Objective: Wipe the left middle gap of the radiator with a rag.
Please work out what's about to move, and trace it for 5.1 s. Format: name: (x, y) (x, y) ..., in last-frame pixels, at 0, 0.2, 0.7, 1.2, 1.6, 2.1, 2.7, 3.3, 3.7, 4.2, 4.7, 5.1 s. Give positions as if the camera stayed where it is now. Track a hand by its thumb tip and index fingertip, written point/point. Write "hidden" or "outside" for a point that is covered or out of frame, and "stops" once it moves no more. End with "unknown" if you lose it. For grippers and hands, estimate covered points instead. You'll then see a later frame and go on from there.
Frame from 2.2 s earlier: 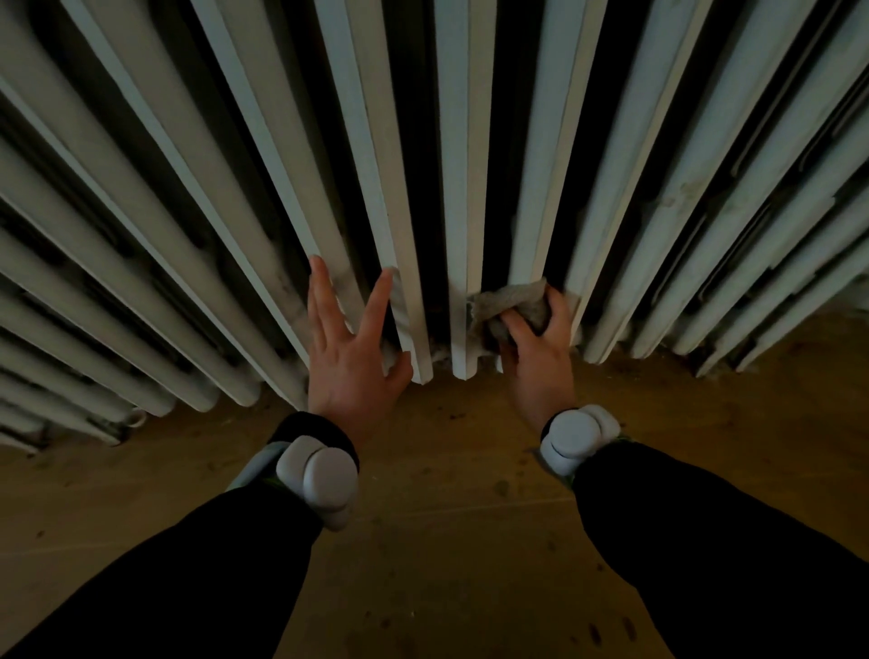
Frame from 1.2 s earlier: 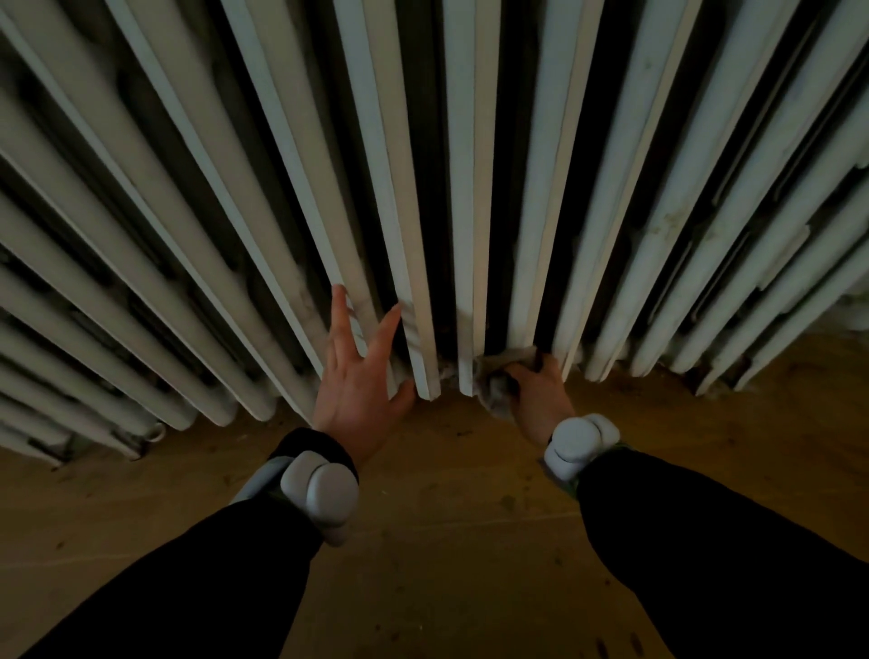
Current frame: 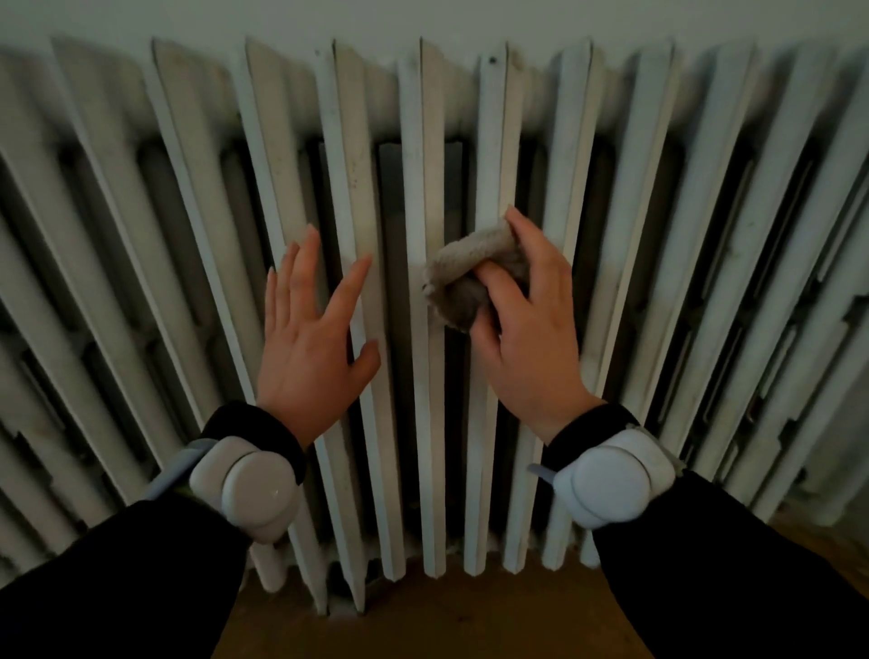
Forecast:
gray-brown rag: (472, 269) (477, 195) (470, 91) (476, 172) (473, 240) (479, 270) (475, 264) (473, 330) (472, 365) (472, 289) (471, 374) (470, 396)
left hand: (372, 337)/(357, 250) (368, 289)/(348, 192) (372, 258)/(338, 161) (376, 295)/(347, 206) (377, 335)/(357, 256) (376, 352)/(350, 263) (378, 374)/(345, 286) (373, 399)/(345, 322) (369, 414)/(334, 337) (381, 396)/(324, 314) (379, 422)/(325, 353) (381, 438)/(328, 365)
right hand: (479, 301)/(473, 260) (494, 227)/(481, 180) (483, 129)/(466, 78) (484, 208)/(471, 167) (476, 276)/(464, 236) (481, 300)/(469, 264) (478, 294)/(466, 255) (474, 361)/(466, 325) (471, 391)/(463, 358) (469, 321)/(458, 283) (470, 401)/(462, 370) (470, 423)/(464, 390)

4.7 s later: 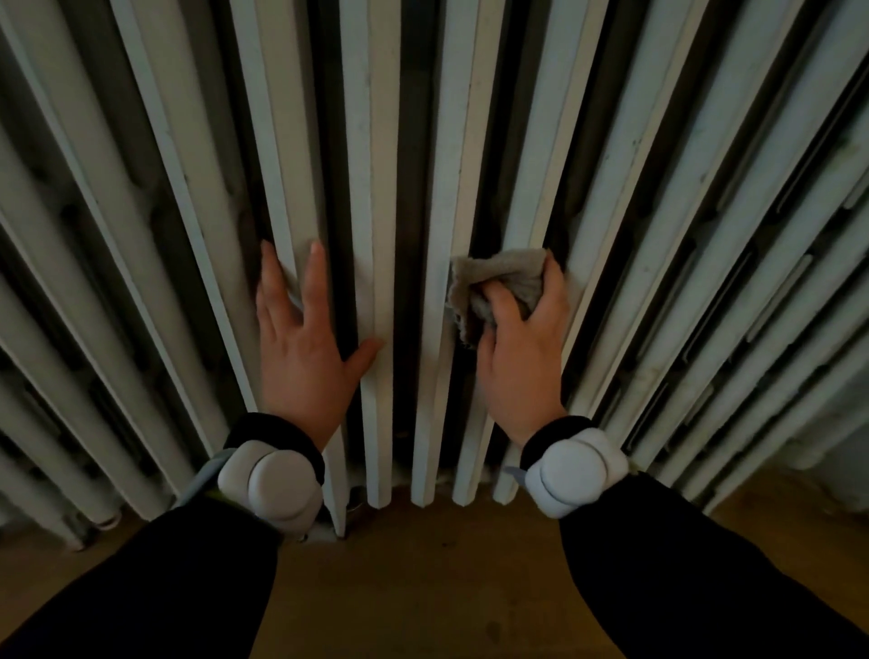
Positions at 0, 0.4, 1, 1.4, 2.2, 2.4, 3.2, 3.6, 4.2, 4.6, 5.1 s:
gray-brown rag: (494, 285) (487, 314) (511, 253) (490, 310) (478, 377) (487, 354) (472, 389) (470, 409) (469, 414) (463, 443) (457, 462)
left hand: (378, 337)/(315, 240) (378, 355)/(320, 254) (370, 350)/(280, 266) (375, 370)/(292, 287) (371, 414)/(311, 324) (374, 422)/(333, 325) (384, 445)/(361, 360) (376, 465)/(365, 377) (382, 435)/(368, 360) (385, 429)/(364, 358) (381, 440)/(358, 359)
right hand: (490, 317)/(483, 279) (485, 344)/(481, 306) (500, 283)/(501, 243) (488, 339)/(483, 305) (479, 399)/(471, 367) (481, 381)/(478, 353) (472, 414)/(468, 390) (471, 427)/(465, 398) (467, 434)/(463, 411) (464, 472)/(455, 446) (461, 485)/(452, 451)

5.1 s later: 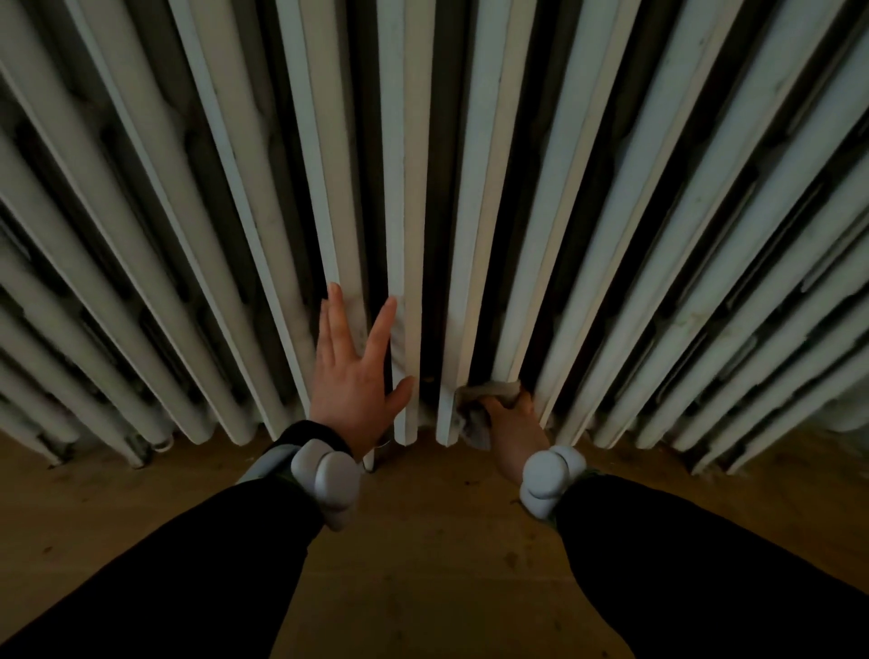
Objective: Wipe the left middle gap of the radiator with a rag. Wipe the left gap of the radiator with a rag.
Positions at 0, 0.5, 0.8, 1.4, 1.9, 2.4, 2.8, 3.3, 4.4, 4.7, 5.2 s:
gray-brown rag: (482, 405) (484, 376) (499, 262) outside outside outside outside (465, 57) outside (472, 49) (462, 170)
left hand: (410, 377)/(388, 295) (396, 341)/(373, 255) (394, 297)/(362, 195) (359, 120)/outside outside outside (357, 102)/outside (362, 179)/(328, 74) (347, 143)/outside (352, 193)/(295, 61) (359, 243)/(305, 127)
right hand: (485, 426)/(477, 394) (483, 373)/(485, 363) (495, 289)/(508, 236) outside outside outside outside (463, 116)/(458, 63) outside (471, 107)/(467, 46) (461, 218)/(455, 170)

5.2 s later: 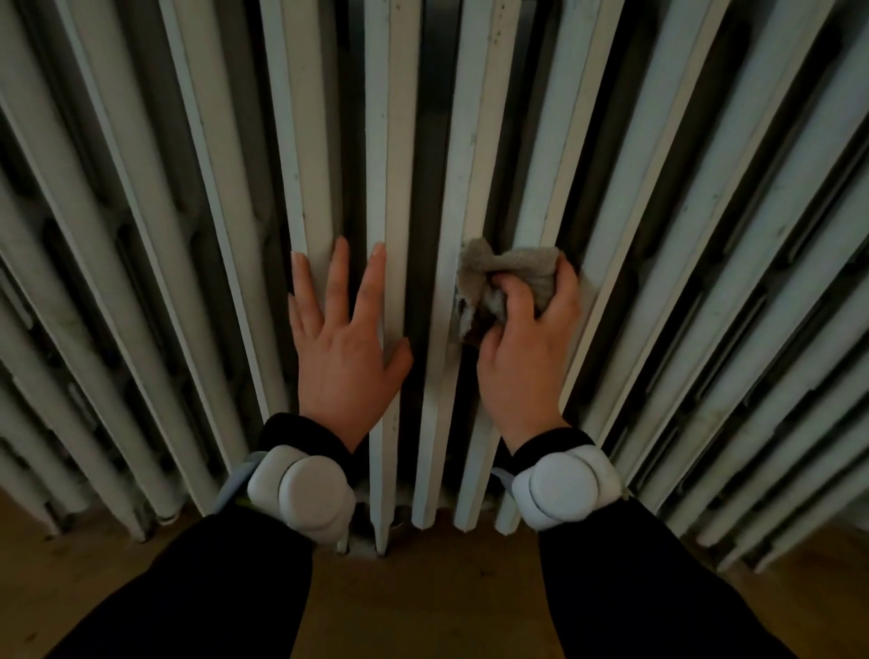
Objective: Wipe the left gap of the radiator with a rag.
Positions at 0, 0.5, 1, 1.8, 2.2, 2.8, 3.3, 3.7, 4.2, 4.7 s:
gray-brown rag: (502, 279) (536, 193) (502, 288) (523, 230) (500, 307) (485, 370) (501, 288) (487, 365) (480, 401) (492, 340)
left hand: (404, 337)/(372, 242) (380, 284)/(270, 195) (400, 297)/(282, 232) (402, 349)/(306, 275) (400, 353)/(311, 286) (395, 357)/(306, 285) (390, 366)/(292, 296) (393, 360)/(290, 295) (390, 366)/(291, 296) (384, 389)/(307, 327)
right hand: (500, 319)/(496, 278) (536, 238)/(537, 183) (498, 321)/(501, 284) (521, 271)/(527, 226) (495, 336)/(494, 303) (482, 393)/(479, 366) (504, 317)/(495, 283) (480, 389)/(483, 364) (481, 422)/(476, 392) (486, 365)/(490, 336)

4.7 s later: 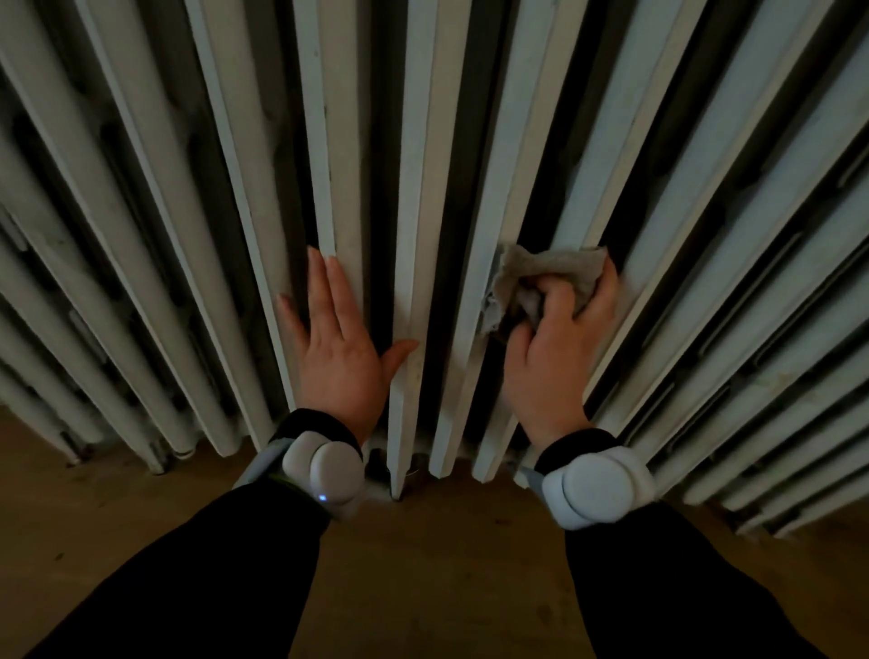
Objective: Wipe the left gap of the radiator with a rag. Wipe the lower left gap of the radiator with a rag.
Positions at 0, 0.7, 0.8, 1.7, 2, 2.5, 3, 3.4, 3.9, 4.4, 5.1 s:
gray-brown rag: (539, 281) (501, 386) (505, 381) (497, 400) (493, 403) (503, 378) (487, 432) (487, 433) (477, 419) (544, 70) outside
left hand: (410, 333)/(327, 258) (409, 341)/(327, 257) (411, 348)/(330, 260) (409, 355)/(329, 268) (413, 359)/(327, 266) (390, 393)/(319, 305) (411, 385)/(326, 308) (401, 391)/(324, 307) (372, 358)/(304, 274) (384, 228)/(298, 102) (370, 186)/(286, 49)
right hand: (528, 311)/(538, 277) (502, 407)/(494, 376) (508, 404)/(500, 380) (489, 407)/(507, 365) (502, 430)/(490, 392) (495, 404)/(493, 380) (484, 431)/(511, 395) (463, 467)/(482, 426) (489, 394)/(496, 376) (548, 133)/(545, 24) outside

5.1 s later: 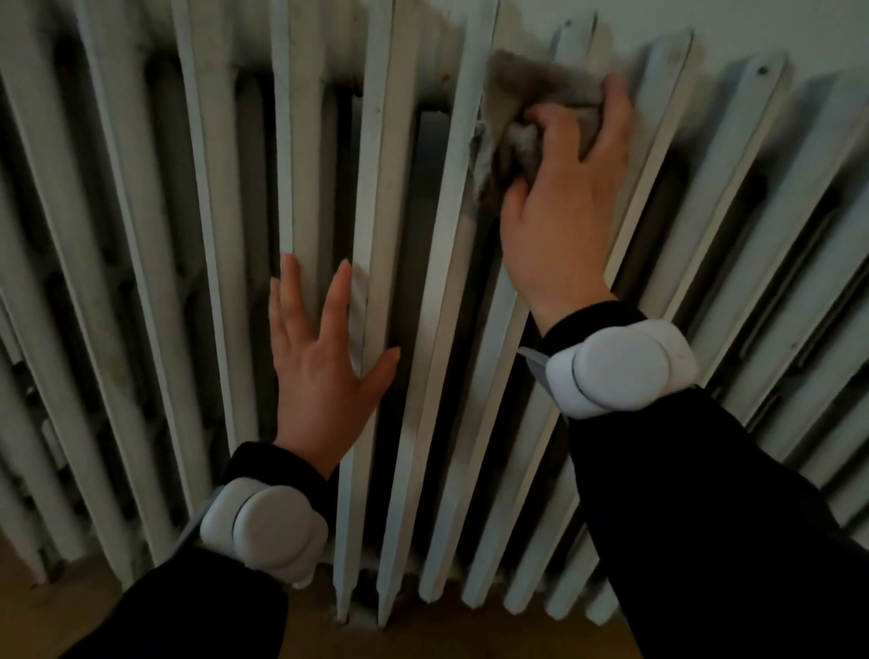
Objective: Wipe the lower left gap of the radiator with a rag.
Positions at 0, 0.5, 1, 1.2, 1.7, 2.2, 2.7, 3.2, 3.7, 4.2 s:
gray-brown rag: (530, 120) (508, 207) (486, 305) (504, 279) (484, 325) (472, 377) (475, 353) (456, 437) (451, 471) (448, 472)
left hand: (394, 348)/(345, 261) (387, 366)/(338, 278) (387, 375)/(339, 285) (381, 375)/(332, 283) (373, 404)/(287, 318) (377, 412)/(286, 324) (369, 435)/(276, 363) (381, 440)/(282, 369) (371, 443)/(283, 370) (381, 460)/(290, 396)
right hand: (526, 172)/(530, 124) (501, 252)/(503, 217) (476, 344)/(479, 304) (498, 311)/(498, 268) (469, 363)/(475, 319) (460, 412)/(465, 370) (465, 388)/(469, 346) (450, 466)/(454, 427) (443, 496)/(445, 459) (440, 495)/(448, 460)

